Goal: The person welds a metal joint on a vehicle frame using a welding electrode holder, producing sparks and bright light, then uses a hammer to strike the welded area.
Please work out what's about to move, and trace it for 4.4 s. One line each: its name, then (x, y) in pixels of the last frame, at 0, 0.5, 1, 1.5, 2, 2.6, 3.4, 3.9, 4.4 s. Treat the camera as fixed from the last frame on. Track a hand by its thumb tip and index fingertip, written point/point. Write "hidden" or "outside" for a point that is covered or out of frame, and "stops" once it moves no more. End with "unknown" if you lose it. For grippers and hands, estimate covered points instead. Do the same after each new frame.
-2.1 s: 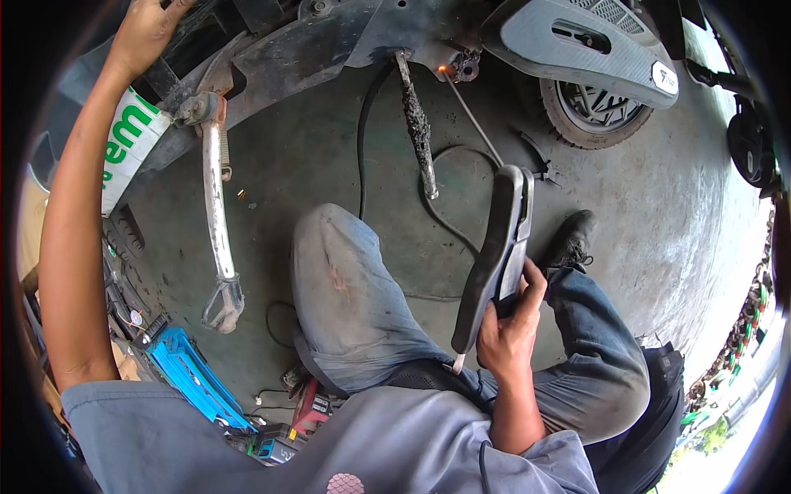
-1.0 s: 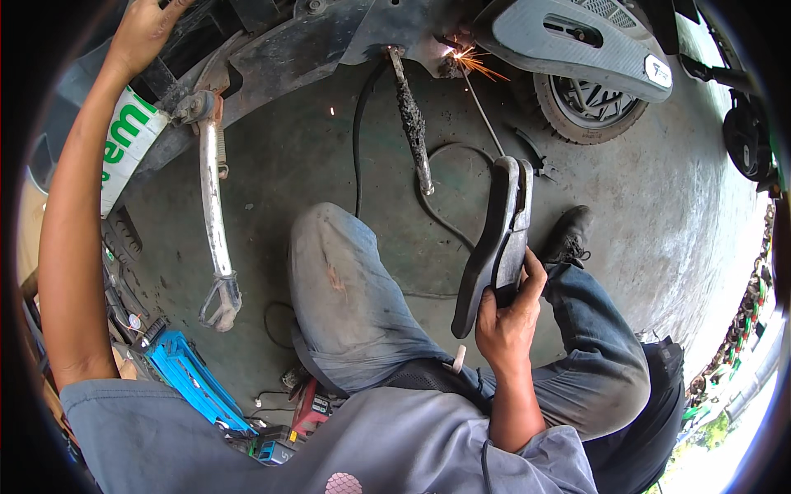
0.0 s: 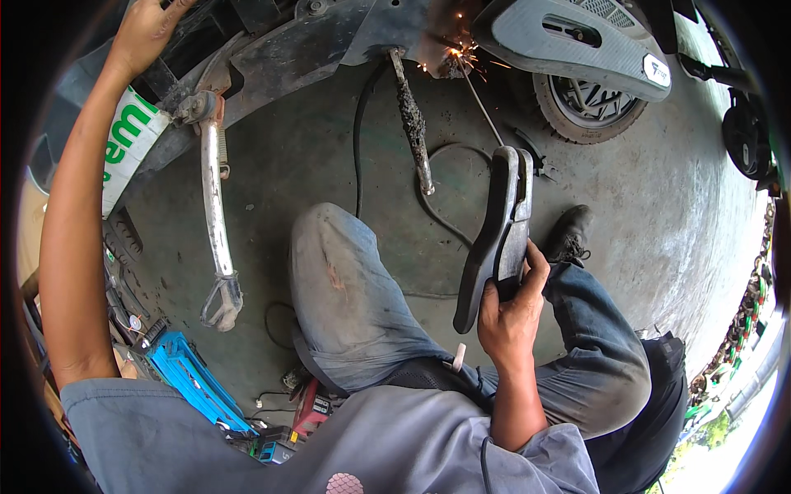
black welding electrode holder with rod: (501, 235) (505, 237) (503, 238) (502, 247) (496, 247) (505, 248) (514, 264) (495, 262) (494, 261)
right hand: (493, 281)/(532, 239) (499, 291)/(530, 246) (496, 285)/(533, 243) (492, 292)/(529, 250) (489, 293)/(526, 252) (492, 285)/(524, 251) (492, 297)/(518, 265) (486, 296)/(506, 264) (485, 295)/(505, 264)

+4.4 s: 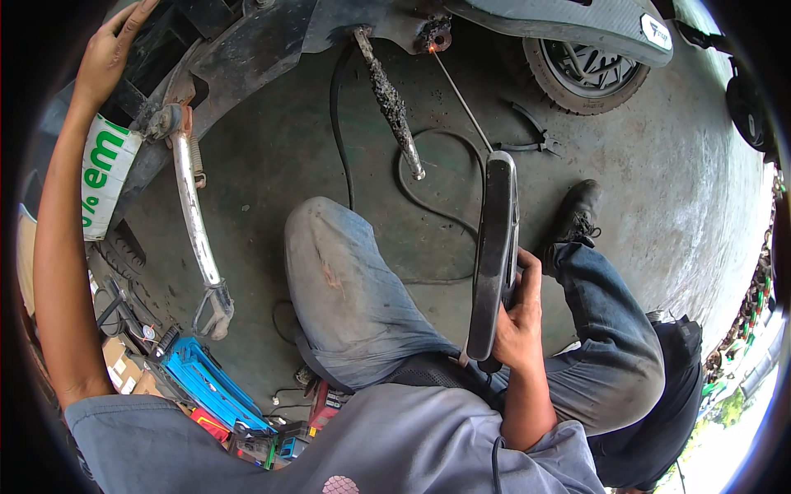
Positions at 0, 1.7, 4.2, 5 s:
right hand: (487, 284)/(507, 250) (477, 287)/(491, 248) (474, 302)/(482, 256) (469, 291)/(485, 251)

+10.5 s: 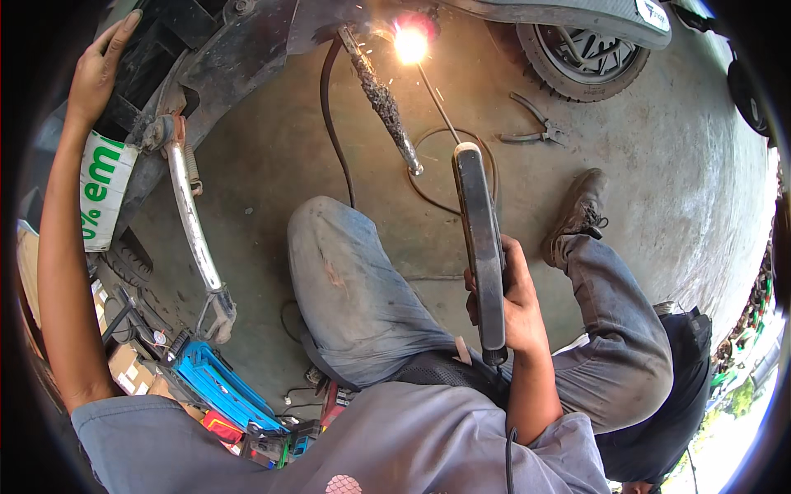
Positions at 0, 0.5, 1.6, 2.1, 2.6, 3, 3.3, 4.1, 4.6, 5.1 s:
right hand: (469, 283)/(485, 239) (470, 282)/(486, 239) (469, 283)/(486, 241) (468, 278)/(485, 236) (467, 275)/(485, 232) (483, 280)/(485, 235) (469, 282)/(500, 232) (469, 272)/(503, 223) (479, 274)/(505, 225) (480, 278)/(498, 233)

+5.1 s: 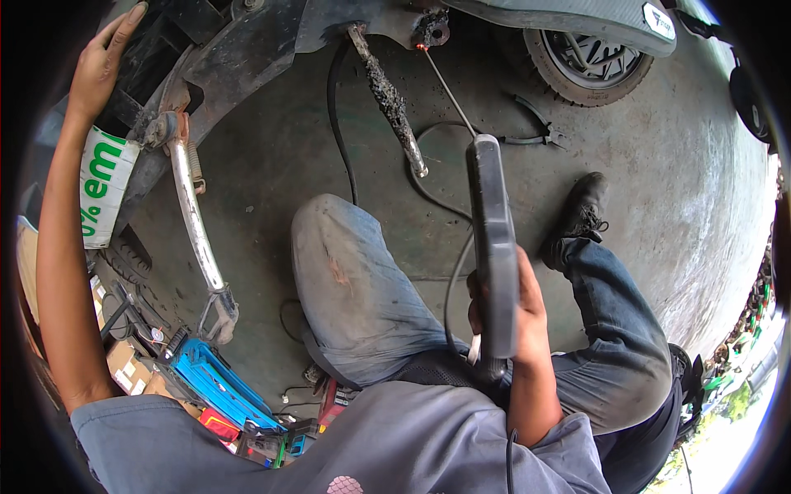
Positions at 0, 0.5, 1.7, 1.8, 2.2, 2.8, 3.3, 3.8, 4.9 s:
black welding electrode holder with rod: (493, 241) (491, 235) (486, 235) (486, 234) (486, 232) (490, 230) (487, 232) (509, 237) (499, 207)
right hand: (483, 280)/(501, 235) (486, 271)/(503, 232) (482, 269)/(499, 231) (483, 270)/(499, 231) (478, 270)/(503, 230) (482, 269)/(510, 229) (480, 269)/(509, 229) (498, 277)/(491, 238) (482, 264)/(530, 220)

